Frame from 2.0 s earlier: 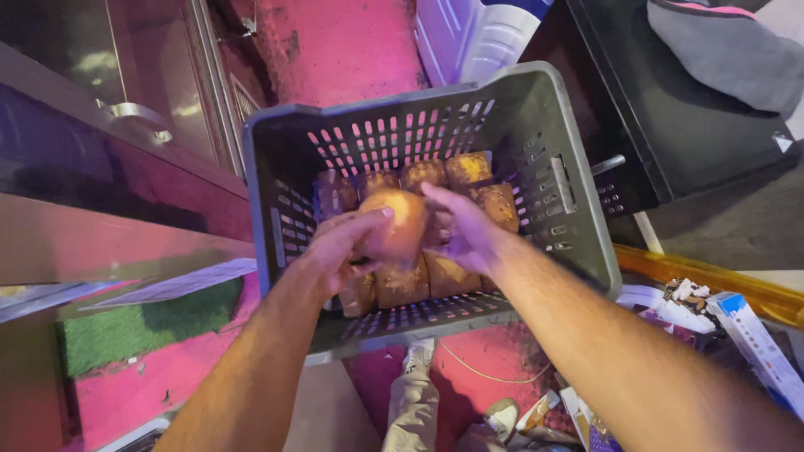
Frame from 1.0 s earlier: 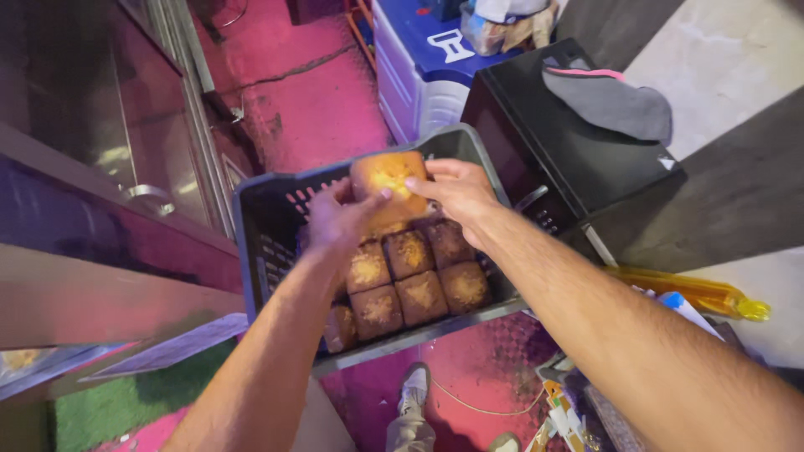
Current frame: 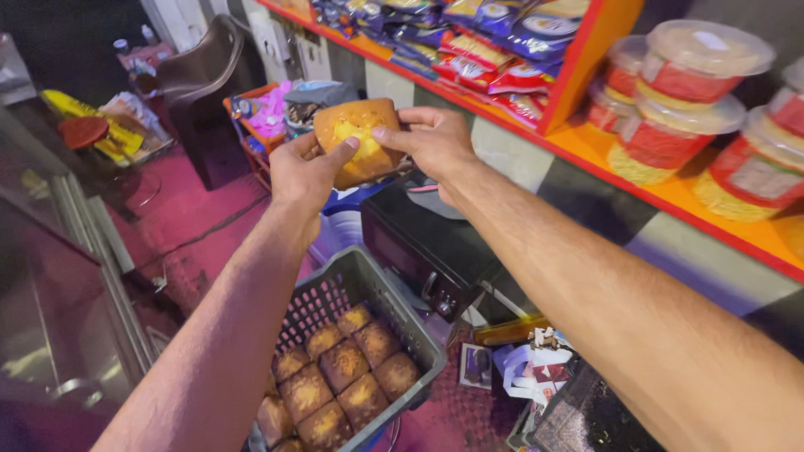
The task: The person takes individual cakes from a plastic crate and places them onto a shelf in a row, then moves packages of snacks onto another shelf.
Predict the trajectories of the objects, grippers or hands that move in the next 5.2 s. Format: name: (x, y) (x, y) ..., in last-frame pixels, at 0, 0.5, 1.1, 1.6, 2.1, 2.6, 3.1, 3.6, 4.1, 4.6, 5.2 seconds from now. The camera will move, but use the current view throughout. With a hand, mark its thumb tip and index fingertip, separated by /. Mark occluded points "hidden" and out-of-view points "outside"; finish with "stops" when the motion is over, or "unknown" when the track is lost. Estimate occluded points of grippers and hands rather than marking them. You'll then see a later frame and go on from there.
square golden-brown cake: (358, 141) (430, 47) outside outside hidden hidden hidden hidden hidden hidden hidden
left hand: (360, 138)/(341, 132) (433, 44)/(401, 37) outside outside unknown
right hand: (372, 129)/(397, 112) (453, 34)/(478, 11) outside outside unknown

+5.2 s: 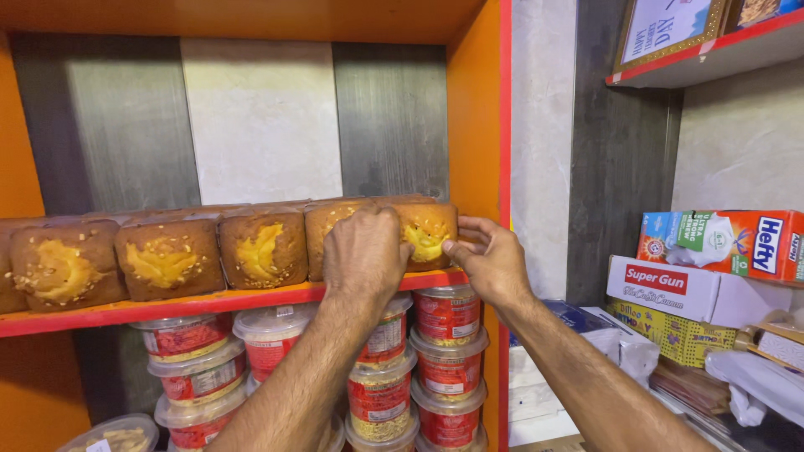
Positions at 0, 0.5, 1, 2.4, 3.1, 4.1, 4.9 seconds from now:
square golden-brown cake: (423, 236) (420, 235) (422, 236) (426, 235) (403, 244) (338, 265) (338, 265)
left hand: (409, 247)/(387, 230) (405, 247)/(384, 225) (402, 248)/(388, 206) (408, 257)/(395, 216) (373, 253)/(370, 209) outside outside
right hand: (442, 247)/(457, 218) (444, 244)/(456, 216) (438, 244)/(457, 193) (438, 250)/(446, 205) (415, 232)/(415, 187) (119, 237)/(109, 170) outside

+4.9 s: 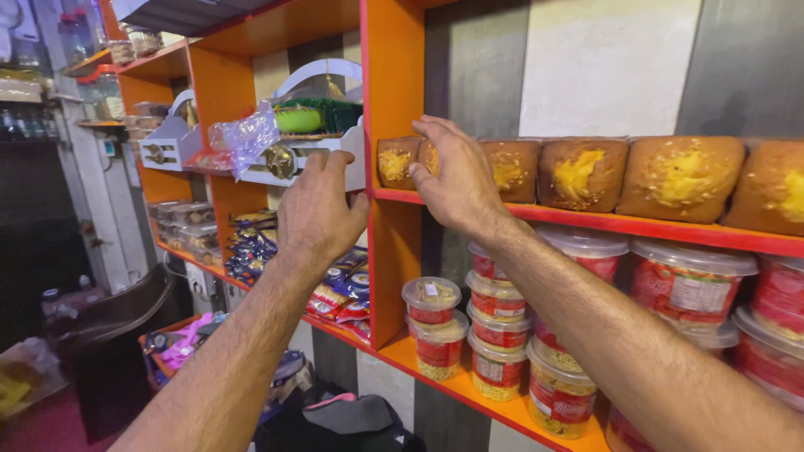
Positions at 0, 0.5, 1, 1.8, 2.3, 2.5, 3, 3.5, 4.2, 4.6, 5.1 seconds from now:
left hand: (362, 197)/(351, 161) (252, 278)/(236, 248) (127, 414)/(115, 395) outside outside outside outside outside outside outside outside
right hand: (415, 169)/(411, 125) (303, 252)/(296, 216) (227, 364)/(221, 336) outside outside outside outside outside outside outside outside

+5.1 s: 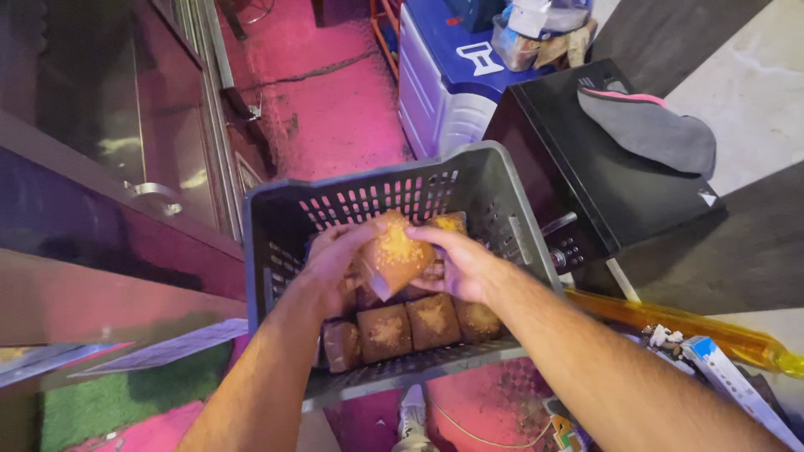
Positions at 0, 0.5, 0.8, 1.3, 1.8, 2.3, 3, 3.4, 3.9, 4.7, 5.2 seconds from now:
square golden-brown cake: (396, 255) (428, 193) (515, 129) outside hidden hidden hidden hidden hidden hidden hidden
left hand: (381, 227)/(364, 228) (433, 183)/(400, 168) (503, 121)/(445, 88) outside unknown
right hand: (406, 232)/(416, 235) (440, 172)/(448, 175) (517, 104)/(521, 113) outside unknown

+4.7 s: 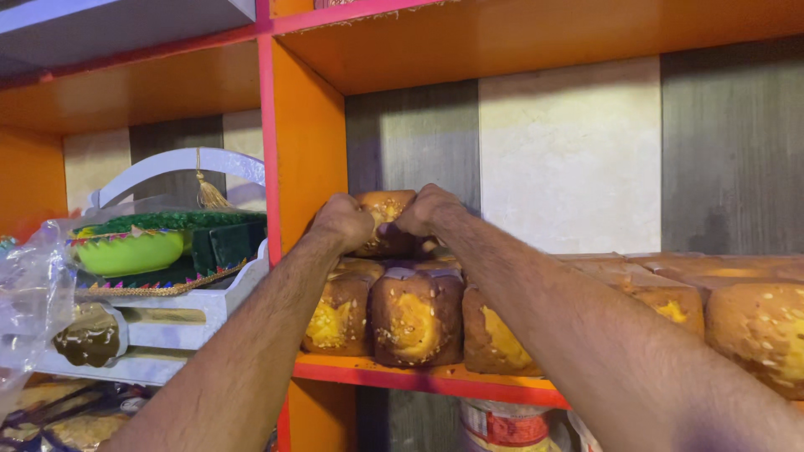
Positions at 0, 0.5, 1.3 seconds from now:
left hand: (369, 213)/(365, 213) (361, 232)/(349, 224) (372, 242)/(371, 234)
right hand: (389, 234)/(407, 220) (385, 217)/(413, 208) (404, 248)/(400, 235)

